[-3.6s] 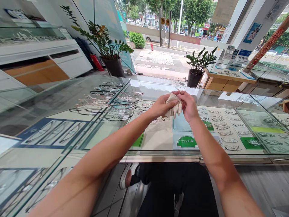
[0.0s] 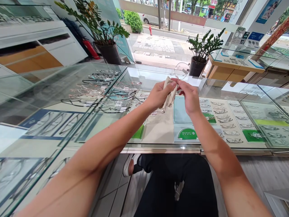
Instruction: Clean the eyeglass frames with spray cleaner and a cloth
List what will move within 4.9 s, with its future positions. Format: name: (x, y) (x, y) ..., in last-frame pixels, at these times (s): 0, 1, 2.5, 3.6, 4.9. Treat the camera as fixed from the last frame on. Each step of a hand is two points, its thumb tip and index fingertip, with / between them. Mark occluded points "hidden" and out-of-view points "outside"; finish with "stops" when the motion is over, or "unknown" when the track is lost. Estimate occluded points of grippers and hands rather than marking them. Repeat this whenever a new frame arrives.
thin metal-rimmed eyeglasses: (179, 77) (186, 82) (176, 81) (175, 83) (175, 84)
left hand: (177, 81)/(178, 87) (175, 82)/(173, 86) (175, 89)/(173, 75) (173, 92)/(172, 75) (173, 92)/(172, 76)
right hand: (179, 78)/(171, 81) (190, 73)/(181, 81) (179, 77)/(176, 92) (169, 90)/(177, 94) (170, 92)/(176, 94)

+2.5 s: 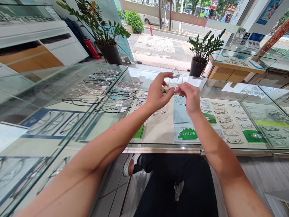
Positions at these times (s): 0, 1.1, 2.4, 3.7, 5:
right hand: (180, 78)/(176, 92) (170, 90)/(177, 95) (170, 92)/(176, 95) stops

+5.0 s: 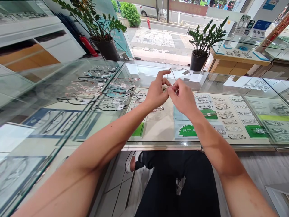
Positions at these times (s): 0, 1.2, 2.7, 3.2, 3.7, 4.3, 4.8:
thin metal-rimmed eyeglasses: (174, 80) (173, 78) (181, 77) (176, 77) (178, 84) outside outside
beige cleaning cloth: (164, 89) (165, 89) (165, 88) (188, 111) stops
left hand: (171, 88)/(172, 71) (174, 87)/(170, 72) (170, 82)/(164, 76) (175, 88)/(169, 68) (176, 89)/(172, 75) unknown
right hand: (168, 89)/(174, 90) (166, 85)/(172, 88) (185, 77)/(182, 82) (189, 79)/(186, 86) (181, 87)/(181, 94) (221, 8)/outside (210, 11)/outside

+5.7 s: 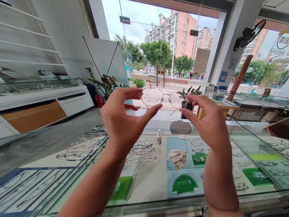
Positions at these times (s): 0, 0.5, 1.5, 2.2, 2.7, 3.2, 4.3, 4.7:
thin metal-rimmed eyeglasses: (165, 98) (166, 99) (169, 98) (163, 92) (163, 92) (165, 94) (164, 100) (161, 100)
left hand: (161, 105)/(145, 92) (164, 107)/(145, 93) (164, 104)/(151, 96) (161, 100)/(140, 84) (160, 102)/(139, 84) (155, 104)/(137, 84) (159, 107)/(137, 86) (154, 105)/(131, 85)
right hand: (183, 108)/(183, 96) (182, 109)/(183, 97) (185, 107)/(188, 95) (195, 100)/(190, 93) (194, 99)/(190, 93) (195, 97)/(191, 94) (197, 100)/(191, 96) (196, 101)/(187, 95)

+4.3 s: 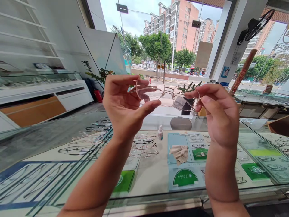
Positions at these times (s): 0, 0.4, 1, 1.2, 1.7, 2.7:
thin metal-rimmed eyeglasses: (168, 95) (165, 95) (165, 95) (170, 97) (182, 97) (187, 91)
left hand: (163, 102)/(139, 79) (158, 99)/(132, 78) (148, 91)/(147, 82) (152, 95)/(153, 86) (156, 96)/(161, 95) unknown
right hand: (202, 96)/(196, 91) (202, 97)/(192, 90) (181, 110)/(176, 99) (180, 108)/(175, 103) (178, 108)/(176, 104) (178, 109)/(177, 106)

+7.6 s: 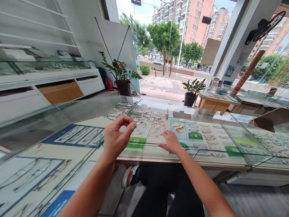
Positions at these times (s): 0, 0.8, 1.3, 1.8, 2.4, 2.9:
left hand: (133, 122)/(131, 126) (92, 156)/(73, 145) (102, 145)/(88, 140) (105, 144)/(98, 134) (103, 145)/(97, 136) (96, 153)/(93, 145)
right hand: (157, 144)/(160, 135) (158, 140)/(159, 128) (160, 141)/(162, 129) (163, 144)/(164, 131) (163, 144)/(166, 130) (164, 150)/(167, 135)

